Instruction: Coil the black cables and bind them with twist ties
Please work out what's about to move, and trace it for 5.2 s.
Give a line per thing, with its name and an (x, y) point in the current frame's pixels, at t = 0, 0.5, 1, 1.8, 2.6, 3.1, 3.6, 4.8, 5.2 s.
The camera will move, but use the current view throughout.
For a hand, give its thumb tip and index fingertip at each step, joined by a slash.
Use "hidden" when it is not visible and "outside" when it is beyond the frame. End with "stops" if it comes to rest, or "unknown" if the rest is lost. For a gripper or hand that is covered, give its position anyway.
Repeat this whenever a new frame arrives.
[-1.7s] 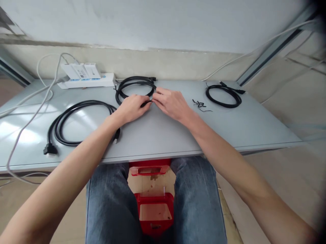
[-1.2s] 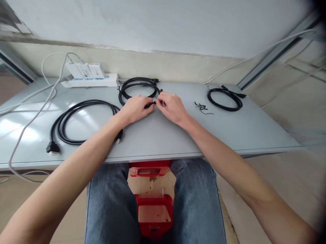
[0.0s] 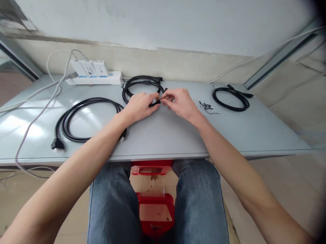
left hand: (156, 105)/(157, 102) (157, 103)/(157, 103) (157, 99)/(154, 108) (156, 103)/(156, 101) (156, 104)/(159, 99) (161, 99)/(159, 96) (161, 96)/(161, 96) (159, 101)/(161, 102) (160, 100)/(161, 102)
right hand: (159, 101)/(160, 103) (163, 97)/(159, 100) (155, 95)/(161, 98) (152, 94)/(161, 100) (159, 101)/(161, 102) (157, 98)/(161, 99) (157, 96)/(162, 97) (154, 99)/(162, 98) (155, 100)/(161, 98)

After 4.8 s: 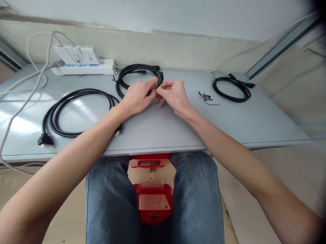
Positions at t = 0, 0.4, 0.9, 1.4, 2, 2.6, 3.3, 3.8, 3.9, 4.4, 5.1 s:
left hand: (155, 92)/(158, 92) (156, 91)/(158, 93) (157, 92)/(156, 95) (154, 93)/(155, 93) (154, 93)/(153, 93) (154, 92)/(155, 92) (156, 90)/(154, 90) (162, 92)/(149, 95) (162, 93)/(149, 96) (155, 94)/(151, 97) (152, 95)/(150, 97)
right hand: (150, 89)/(159, 88) (151, 91)/(157, 89) (150, 91)/(158, 90) (149, 87)/(158, 89) (149, 89)/(157, 89) (153, 92)/(158, 88) (150, 95)/(158, 92) (144, 93)/(157, 90) (144, 94)/(157, 90) (147, 92)/(158, 92) (147, 88)/(157, 92)

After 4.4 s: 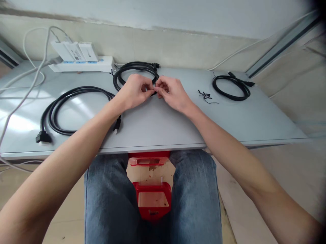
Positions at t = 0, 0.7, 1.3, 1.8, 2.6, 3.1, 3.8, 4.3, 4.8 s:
right hand: (146, 90)/(157, 90) (146, 86)/(157, 90) (149, 82)/(159, 87) (147, 87)/(154, 84) (153, 91)/(157, 90) (155, 89)/(161, 89) (153, 91)/(158, 94) (151, 90)/(159, 92) (152, 87)/(155, 92)

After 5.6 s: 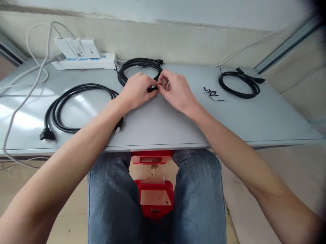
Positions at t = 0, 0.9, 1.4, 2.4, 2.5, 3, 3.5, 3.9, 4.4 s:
right hand: (156, 86)/(156, 88) (159, 84)/(158, 86) (155, 86)/(161, 86) (164, 87)/(161, 90) (163, 87)/(163, 90) (155, 88)/(169, 90) (165, 91)/(166, 94) (156, 93)/(161, 93) (165, 88)/(162, 92)

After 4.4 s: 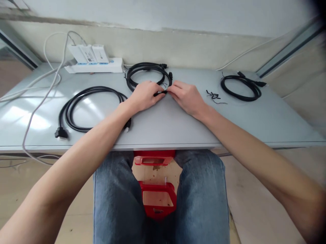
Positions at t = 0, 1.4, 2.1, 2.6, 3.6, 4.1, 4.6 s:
black twist tie: (167, 90) (167, 91) (166, 90) (166, 90) (173, 87) stops
right hand: (170, 91)/(166, 95) (172, 90)/(167, 95) (169, 91)/(167, 95) (172, 89)/(167, 94) (176, 87)/(171, 88) (174, 86)/(171, 91) unknown

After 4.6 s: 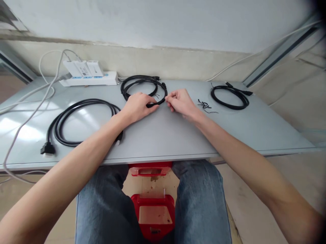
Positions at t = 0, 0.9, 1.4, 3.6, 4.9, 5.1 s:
coiled black cable: (144, 93) (148, 91) (159, 82) (174, 86) stops
black twist tie: (165, 98) (168, 99) (176, 96) hidden (181, 103) (181, 103)
left hand: (156, 106)/(154, 107) (158, 104)/(153, 106) (153, 97)/(155, 77) (143, 99)/(136, 98) (93, 110)/(105, 100) (87, 105)/(97, 102)

